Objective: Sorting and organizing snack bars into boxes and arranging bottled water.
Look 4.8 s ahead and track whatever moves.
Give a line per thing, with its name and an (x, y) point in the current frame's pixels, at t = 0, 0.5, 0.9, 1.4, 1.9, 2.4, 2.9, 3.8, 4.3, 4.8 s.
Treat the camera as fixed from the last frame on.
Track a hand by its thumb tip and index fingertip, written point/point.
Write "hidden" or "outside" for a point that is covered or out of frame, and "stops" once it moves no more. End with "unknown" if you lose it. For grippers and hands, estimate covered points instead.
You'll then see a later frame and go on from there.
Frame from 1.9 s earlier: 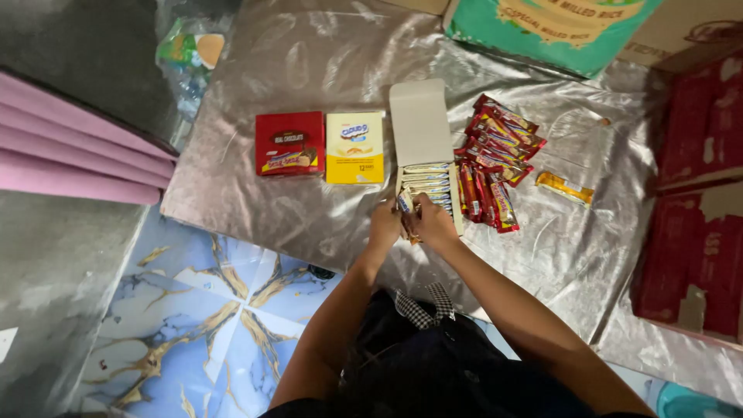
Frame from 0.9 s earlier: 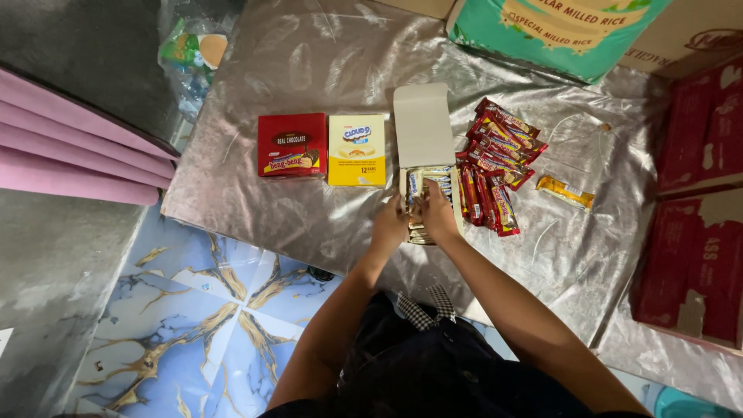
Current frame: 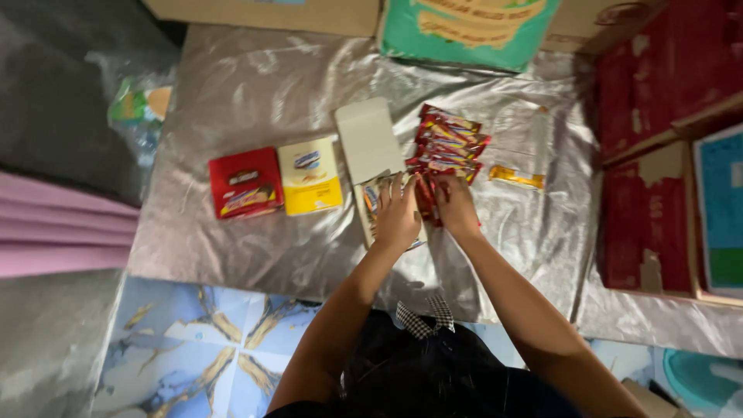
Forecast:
yellow Cloud 9 box: (389, 211) (389, 211) (389, 211) (389, 211) (389, 211) (389, 211) (389, 211) (389, 211) (387, 186) (388, 184)
gold Cloud 9 snack bar: (515, 178) (516, 176) (513, 171) (517, 183) (500, 181) (418, 185) (397, 186) (386, 172) (386, 172) hidden
left hand: (415, 212)/(413, 177) (490, 186)/(494, 152) (496, 181)/(494, 146) (498, 195)/(502, 175) (491, 169)/(484, 164) (393, 199)/(374, 173) (396, 211)/(382, 181) (395, 229)/(399, 202) (391, 226)/(398, 189) (364, 184)/(356, 171)
right hand: (439, 187)/(438, 176) (534, 188)/(539, 173) (522, 184)/(534, 155) (520, 198)/(521, 174) (499, 191)/(495, 180) (425, 188)/(423, 176) (407, 193)/(408, 182) (414, 148)/(409, 141) (402, 146)/(409, 133) (423, 163)/(414, 154)

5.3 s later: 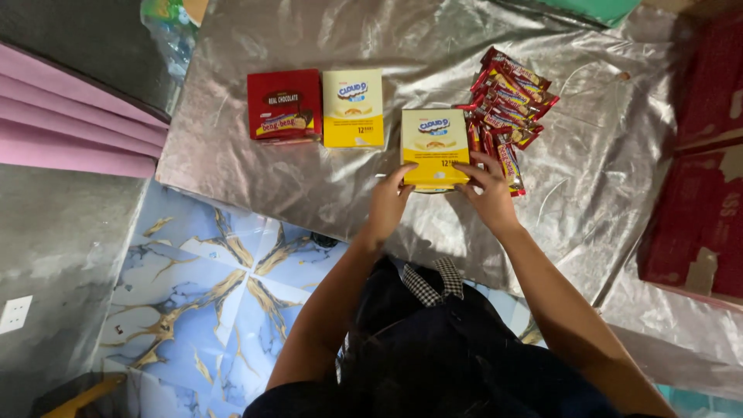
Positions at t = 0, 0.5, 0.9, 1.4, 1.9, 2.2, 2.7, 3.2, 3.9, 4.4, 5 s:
left hand: (415, 185)/(414, 163) (414, 186)/(413, 167) (412, 190)/(416, 173) (413, 191)/(414, 171) (414, 191)/(414, 177) (411, 191)/(412, 178) (425, 206)/(432, 174) (423, 195)/(437, 174) (418, 196)/(435, 178) (419, 199)/(433, 180) (425, 211)/(412, 176)
right hand: (459, 187)/(456, 166) (461, 187)/(456, 169) (458, 190)/(456, 174) (459, 190)/(452, 175) (457, 190)/(450, 176) (455, 191)/(448, 178) (456, 192)/(450, 176) (451, 197)/(445, 183) (452, 198)/(445, 185) (453, 203)/(444, 189) (455, 198)/(474, 173)

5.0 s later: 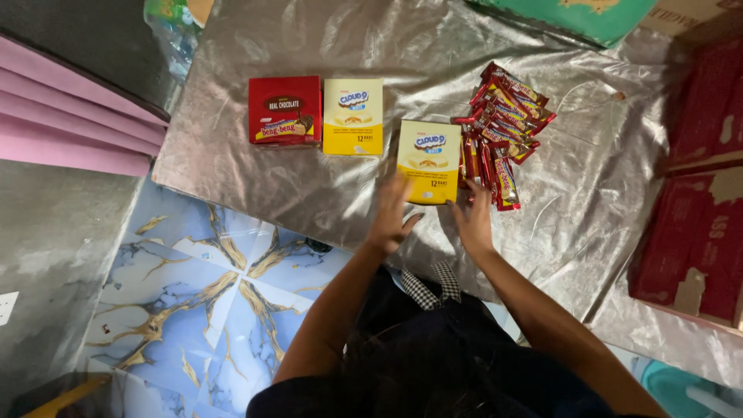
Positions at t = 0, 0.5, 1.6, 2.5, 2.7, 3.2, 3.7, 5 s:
yellow Cloud 9 box: (427, 161) (423, 161) (431, 150) (431, 152) (430, 154) (427, 174) (418, 188) (336, 82)
left hand: (421, 214)/(409, 179) (411, 204)/(397, 180) (439, 163)/(433, 118) (435, 160)/(430, 114) (430, 165)/(428, 127) (431, 178)/(421, 155) (402, 198)/(394, 187) (338, 127)/(306, 108)
right hand: (451, 202)/(470, 178) (443, 205)/(453, 182) (457, 139)/(456, 125) (443, 158)/(446, 122) (441, 168)/(447, 132) (462, 163)/(440, 174) (446, 205)/(440, 188) (372, 115)/(381, 82)

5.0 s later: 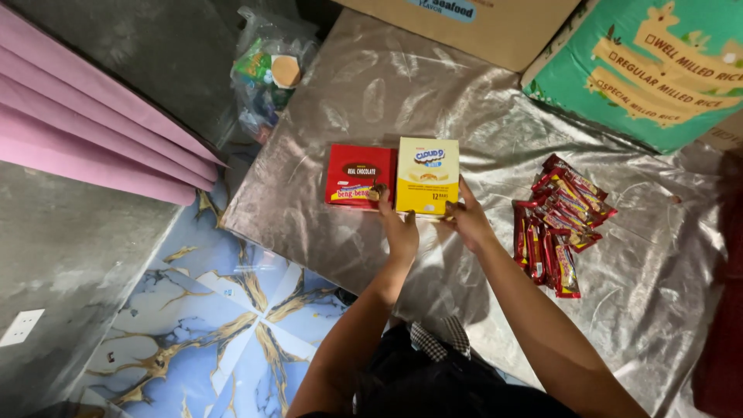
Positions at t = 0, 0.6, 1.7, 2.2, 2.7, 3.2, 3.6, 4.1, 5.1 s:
yellow Cloud 9 box: (427, 176) (421, 159) stops
red Beng-Beng box: (359, 176) (356, 175) (457, 261) (517, 273) (532, 283) (522, 295) (510, 303) (467, 288) (466, 290)
red Beng-Beng snack bar: (564, 266) (564, 266) (564, 266) (564, 266) (564, 266) (564, 266) (564, 266) (564, 266) (561, 287)
left hand: (412, 212)/(387, 190) (338, 187)/(318, 173) (437, 287)/(425, 264) (487, 279)/(474, 251) (506, 295)/(504, 278) (493, 300)/(502, 279) (479, 272)/(475, 226) (434, 275)/(423, 239) (532, 291)/(548, 257)
right hand: (446, 206)/(458, 176) (420, 218)/(415, 216) (489, 293)/(494, 287) (553, 306)/(557, 295) (575, 306)/(569, 299) (560, 311)/(565, 284) (541, 297)/(544, 262) (514, 297)/(516, 257) (577, 295)/(580, 289)

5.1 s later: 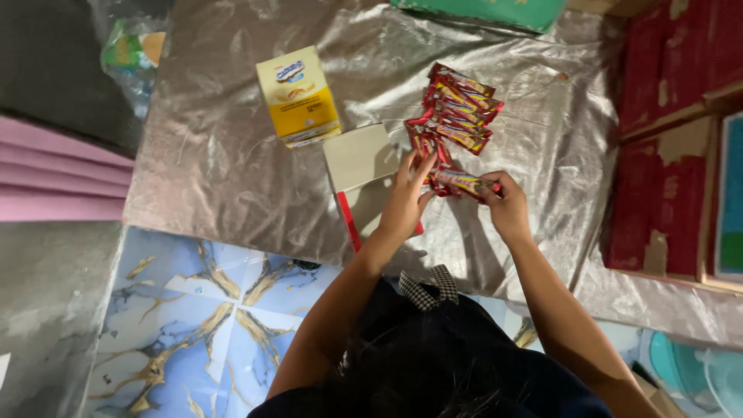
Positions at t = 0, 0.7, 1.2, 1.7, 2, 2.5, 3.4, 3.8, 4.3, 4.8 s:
red Beng-Beng snack bar: (461, 182) (367, 191) (368, 194) stops
red Beng-Beng snack bar: hidden (444, 169) (444, 169) (450, 173) (459, 187) (452, 198) (382, 207) (382, 204) hidden hidden
red Beng-Beng snack bar: hidden (433, 165) (433, 165) (433, 165) (433, 165) (433, 165) (433, 165) (433, 165) (433, 165) (441, 183)
left hand: (433, 193)/(433, 155) (397, 239)/(374, 198) (399, 241)/(383, 207) (428, 193)/(422, 172) (454, 193)/(447, 165) (426, 176)/(412, 150) (406, 251)/(386, 222) (389, 250)/(380, 219) (401, 207)/(396, 189) (433, 176)/(446, 161)
right hand: (482, 186)/(483, 180) (390, 196)/(397, 185) (390, 211)/(386, 185) (453, 196)/(463, 182) (463, 209)/(479, 199) (471, 206)/(461, 199) (399, 206)/(403, 199) (403, 220)/(402, 203) (428, 200)/(421, 183) (438, 202)/(453, 175)

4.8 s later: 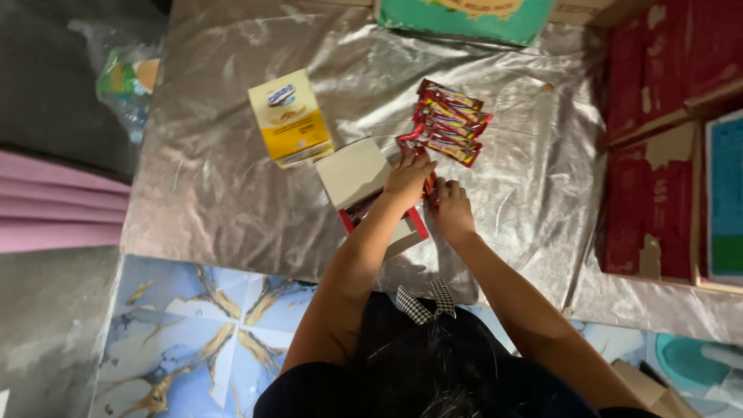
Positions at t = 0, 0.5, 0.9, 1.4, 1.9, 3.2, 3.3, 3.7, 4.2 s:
red Beng-Beng snack bar: (430, 186) (463, 178) (448, 166) (389, 213) (380, 218) (384, 224) stops
red Beng-Beng snack bar: (393, 164) (393, 164) (393, 164) (393, 164) (393, 164) (419, 160) (423, 158) (399, 215) (379, 240)
left hand: (421, 179)/(433, 163) (439, 175)/(446, 169) (434, 179)/(436, 165) (374, 218)/(381, 207) (383, 248)/(374, 221) (397, 180)/(400, 159) (400, 181)/(399, 155) (386, 224)/(386, 206) (384, 265)/(373, 234)
right hand: (428, 204)/(441, 177) (498, 181)/(492, 179) (468, 167)/(460, 163) (403, 194)/(401, 176) (393, 214)/(386, 205) (441, 165)/(447, 159) (452, 162)/(457, 156) (422, 203)/(418, 198) (391, 234)/(389, 228)

